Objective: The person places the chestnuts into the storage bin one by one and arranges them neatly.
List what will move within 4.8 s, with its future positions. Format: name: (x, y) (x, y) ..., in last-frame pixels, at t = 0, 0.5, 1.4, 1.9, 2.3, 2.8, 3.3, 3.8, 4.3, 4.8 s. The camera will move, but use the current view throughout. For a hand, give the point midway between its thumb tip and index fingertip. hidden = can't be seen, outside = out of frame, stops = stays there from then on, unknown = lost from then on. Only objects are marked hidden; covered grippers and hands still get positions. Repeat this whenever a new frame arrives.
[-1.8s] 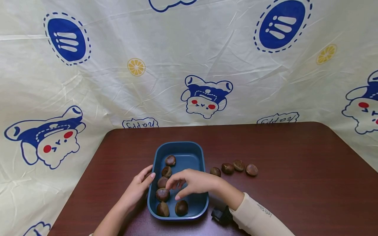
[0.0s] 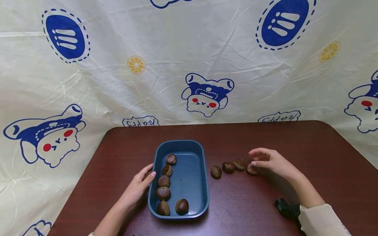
reddish brown chestnut: (253, 168) (252, 169) (235, 154) (201, 157) (184, 177) (180, 193) stops
right hand: (255, 157) (255, 167) (238, 152) (205, 156) (188, 175) (184, 191) (183, 191) (180, 177) (198, 153) (232, 149)

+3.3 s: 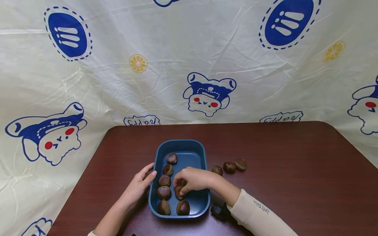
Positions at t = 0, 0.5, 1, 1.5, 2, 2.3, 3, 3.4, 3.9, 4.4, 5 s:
brown chestnut: (241, 165) (241, 165) (241, 165) (241, 165) (241, 165) (240, 165) (240, 161) (234, 155) (215, 154) (189, 161) (177, 174)
right hand: (184, 190) (181, 177) (200, 153) (233, 149) (243, 155) (244, 161) (242, 158) (238, 151) (219, 151) (193, 159) (181, 173)

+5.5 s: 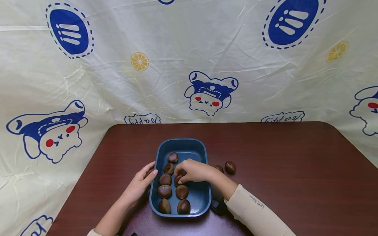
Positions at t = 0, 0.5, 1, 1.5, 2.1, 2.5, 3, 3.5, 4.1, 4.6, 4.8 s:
dark glossy chestnut: (230, 167) (230, 167) (230, 167) (230, 167) (230, 167) (231, 168) (231, 164) (226, 152) (202, 149) (182, 160) (181, 165)
right hand: (184, 179) (183, 175) (185, 164) (212, 151) (231, 159) (234, 165) (234, 163) (229, 151) (205, 148) (185, 159) (184, 163)

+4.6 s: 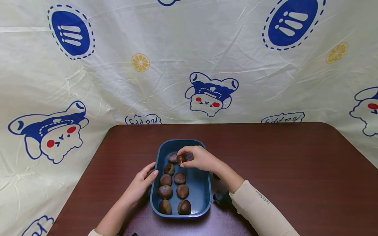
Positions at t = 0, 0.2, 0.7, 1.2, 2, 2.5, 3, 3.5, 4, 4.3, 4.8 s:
dark glossy chestnut: (182, 160) (182, 165) (182, 170) stops
brown chestnut: (218, 172) (218, 172) (218, 172) (218, 172) (218, 172) (218, 172) (218, 171) (218, 171) (218, 163) (217, 155) (204, 147)
right hand: (185, 159) (185, 164) (185, 170) (184, 166) (204, 150) (219, 155) (222, 168) (222, 170) (223, 161) (222, 153) (209, 146)

